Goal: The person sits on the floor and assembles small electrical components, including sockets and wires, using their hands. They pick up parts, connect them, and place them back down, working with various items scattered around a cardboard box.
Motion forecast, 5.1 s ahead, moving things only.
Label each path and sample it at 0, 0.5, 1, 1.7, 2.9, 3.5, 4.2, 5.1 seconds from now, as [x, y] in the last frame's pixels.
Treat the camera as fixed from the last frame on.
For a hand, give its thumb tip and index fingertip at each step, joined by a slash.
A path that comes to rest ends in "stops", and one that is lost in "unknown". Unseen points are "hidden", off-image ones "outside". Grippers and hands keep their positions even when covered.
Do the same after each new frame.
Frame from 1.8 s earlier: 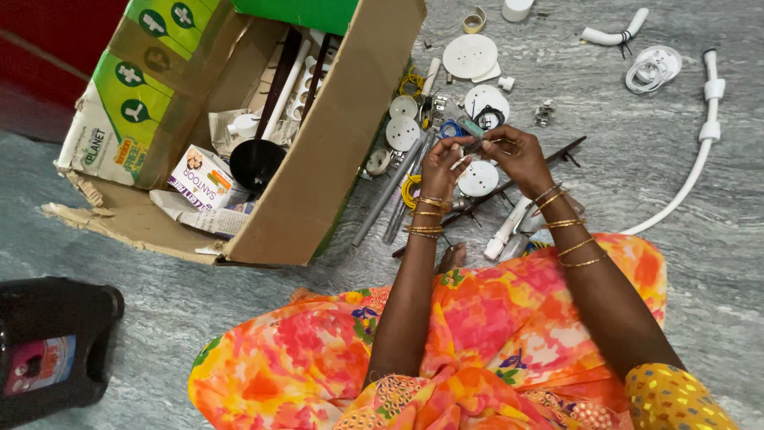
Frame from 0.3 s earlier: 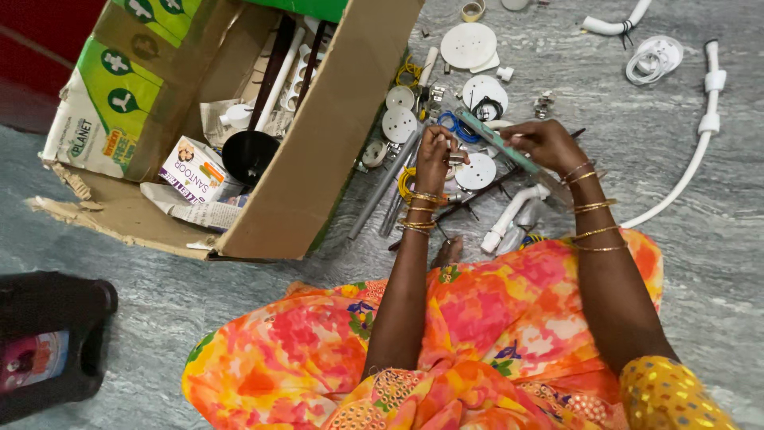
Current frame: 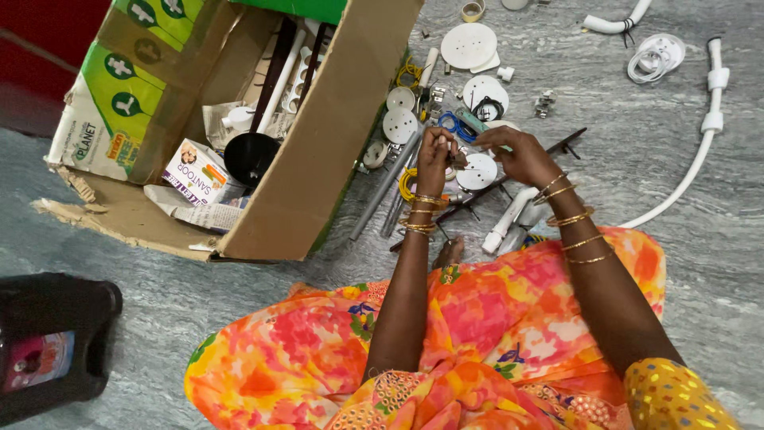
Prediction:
small metal socket clips: [457, 158] [464, 152] [447, 157] [440, 160] [429, 163] [432, 164] [455, 172] [438, 171]
left hand: [444, 136]/[450, 139] [456, 133]/[461, 134] [437, 135]/[441, 137] [417, 137]/[419, 134] [423, 140]/[425, 134] [428, 142]/[428, 135] [452, 147]/[451, 138] [428, 154]/[428, 148]
right hand: [483, 151]/[477, 144] [474, 138]/[476, 143] [507, 114]/[494, 135] [455, 173]/[450, 184] [442, 184]/[444, 193] [444, 180]/[446, 183] [454, 161]/[451, 151] [468, 163]/[458, 148]

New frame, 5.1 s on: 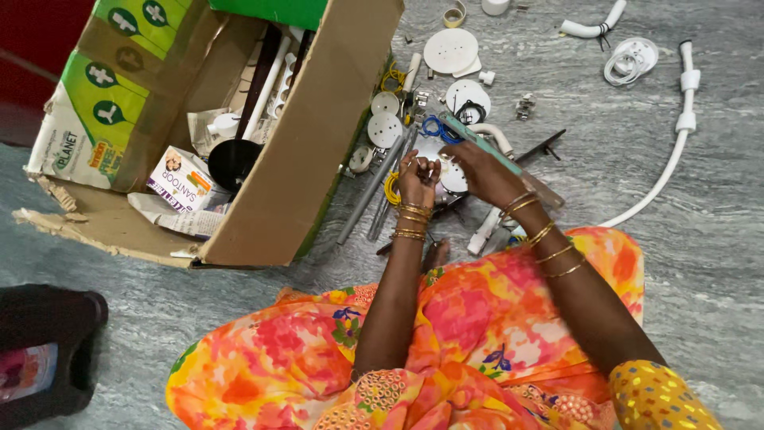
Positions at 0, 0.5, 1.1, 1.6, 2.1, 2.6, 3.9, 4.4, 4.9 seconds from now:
small metal socket clips: [426, 174] [427, 161] [440, 160] [436, 163] [545, 83] [523, 102] [525, 100] [521, 104] [518, 108]
left hand: [416, 158]/[416, 152] [417, 155]/[418, 146] [425, 155]/[427, 145] [429, 155]/[430, 147] [434, 163]/[436, 157] stops
right hand: [454, 165]/[443, 150] [438, 176]/[435, 164] [447, 163]/[442, 151] [448, 173]/[439, 161] [543, 88]/[553, 80] [534, 89]/[541, 84] [526, 105]/[531, 92] [523, 103]/[526, 95] [523, 108]/[524, 98]

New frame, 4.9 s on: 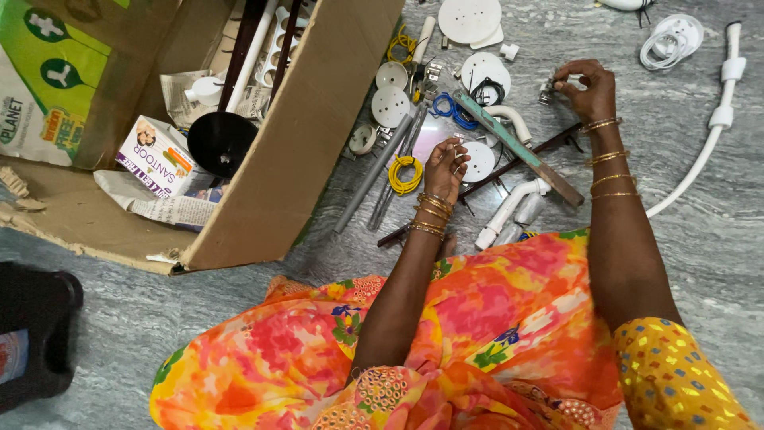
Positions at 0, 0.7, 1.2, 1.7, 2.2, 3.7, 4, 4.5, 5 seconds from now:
small metal socket clips: [549, 87] [555, 84] [556, 81] [546, 85] [535, 91] [537, 92] [533, 92] stops
left hand: [453, 147]/[455, 143] [450, 146]/[454, 142] [451, 141]/[451, 142] [501, 112]/[493, 116] [530, 83]/[525, 89] [535, 80]/[532, 77] [530, 84]/[528, 78] stops
right hand: [555, 88]/[559, 77] [565, 87]/[565, 81] [564, 89]/[566, 78] [543, 101]/[538, 98] [563, 92]/[556, 88] [552, 82]/[554, 79] [548, 83]/[552, 82] [544, 85]/[549, 86] [541, 87]/[558, 86]

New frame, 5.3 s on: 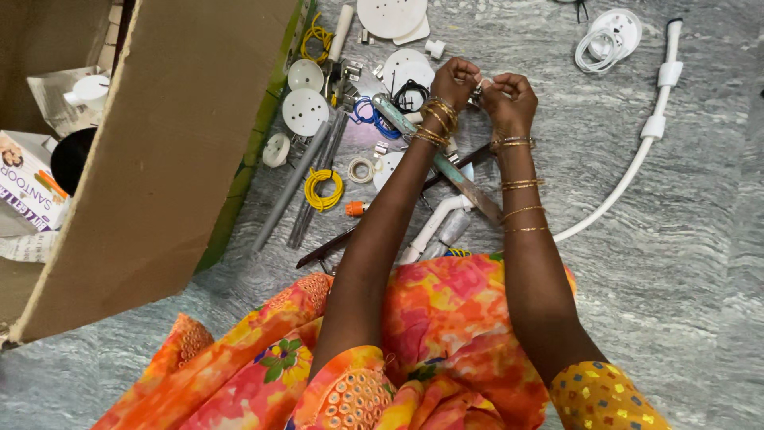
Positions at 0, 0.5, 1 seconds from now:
left hand: [478, 77]/[474, 72] [465, 70]/[469, 72] [476, 60]/[473, 61]
right hand: [484, 83]/[498, 81] [497, 86]/[500, 82] [483, 120]/[499, 89]

